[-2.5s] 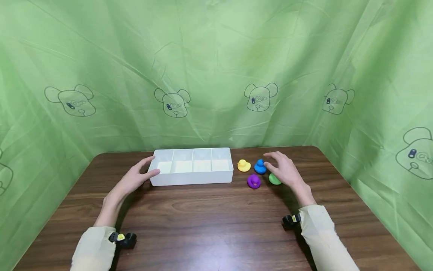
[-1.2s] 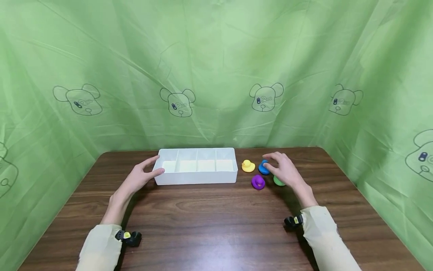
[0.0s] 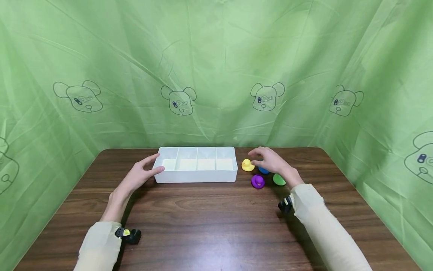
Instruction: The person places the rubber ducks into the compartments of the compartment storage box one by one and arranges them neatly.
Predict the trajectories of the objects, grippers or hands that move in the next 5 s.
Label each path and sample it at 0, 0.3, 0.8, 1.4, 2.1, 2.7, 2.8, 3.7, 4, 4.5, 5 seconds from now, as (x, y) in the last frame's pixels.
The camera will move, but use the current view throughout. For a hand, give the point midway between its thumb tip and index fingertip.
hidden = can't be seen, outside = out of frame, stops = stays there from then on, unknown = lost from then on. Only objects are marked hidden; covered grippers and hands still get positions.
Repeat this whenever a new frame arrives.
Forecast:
yellow rubber duck: (248, 165) (248, 165) (247, 165) (247, 165) (248, 162) (245, 156) (243, 156) (229, 153) (224, 153) (215, 153) (202, 153)
right hand: (250, 159) (248, 161) (245, 164) (246, 164) (247, 161) (244, 154) (242, 154) (227, 151) (222, 151) (212, 151) (198, 152)

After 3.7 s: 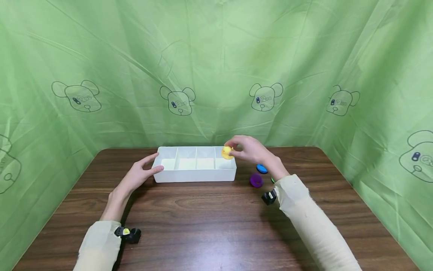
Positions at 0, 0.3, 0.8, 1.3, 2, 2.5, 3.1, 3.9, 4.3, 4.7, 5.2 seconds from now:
yellow rubber duck: (228, 153) (223, 152) (214, 153) (202, 153) (188, 154) (181, 154) (174, 157) (165, 161) (165, 163) stops
right hand: (226, 151) (222, 151) (211, 151) (198, 152) (184, 152) (177, 152) (169, 154) (160, 160) (161, 165) stops

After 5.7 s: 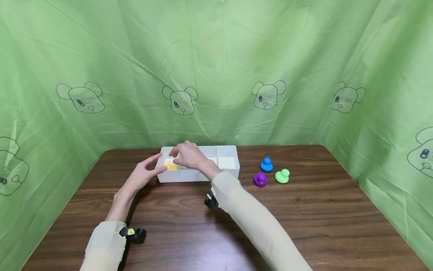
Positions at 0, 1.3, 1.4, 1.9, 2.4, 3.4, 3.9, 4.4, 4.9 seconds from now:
right hand: (169, 159) (205, 158) (207, 157) (222, 159) (237, 160) (248, 167) (249, 169) (254, 170) (258, 172)

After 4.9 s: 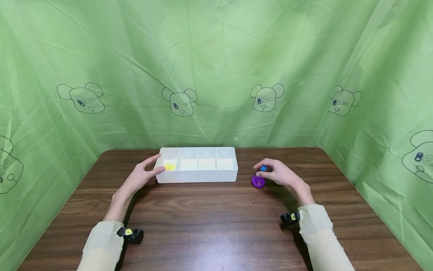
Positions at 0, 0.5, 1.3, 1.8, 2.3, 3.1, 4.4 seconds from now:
right hand: (256, 174) (258, 176) (257, 181) (257, 183) (258, 184) (257, 180) (255, 174)

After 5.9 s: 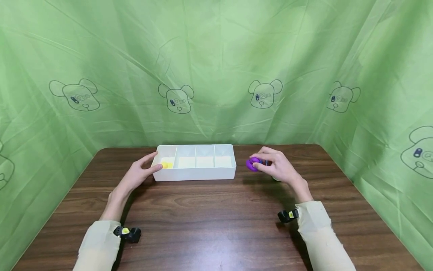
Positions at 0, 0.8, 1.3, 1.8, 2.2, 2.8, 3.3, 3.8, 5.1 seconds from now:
purple rubber duck: (253, 164) (248, 165) (245, 165) (241, 164) (238, 161) (228, 154) (220, 152) (213, 151) (194, 151)
right hand: (251, 163) (246, 164) (244, 164) (240, 164) (237, 162) (227, 155) (219, 153) (211, 153) (191, 153)

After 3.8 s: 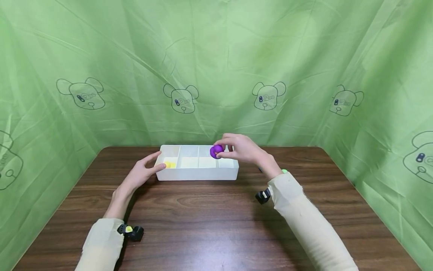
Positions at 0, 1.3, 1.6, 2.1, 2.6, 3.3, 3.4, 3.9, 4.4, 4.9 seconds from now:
purple rubber duck: (216, 151) (198, 151) (194, 152) (189, 155) (188, 159) stops
right hand: (214, 154) (194, 152) (191, 154) (186, 157) (184, 160) (184, 164) (184, 163) (187, 157) (192, 153) (201, 152)

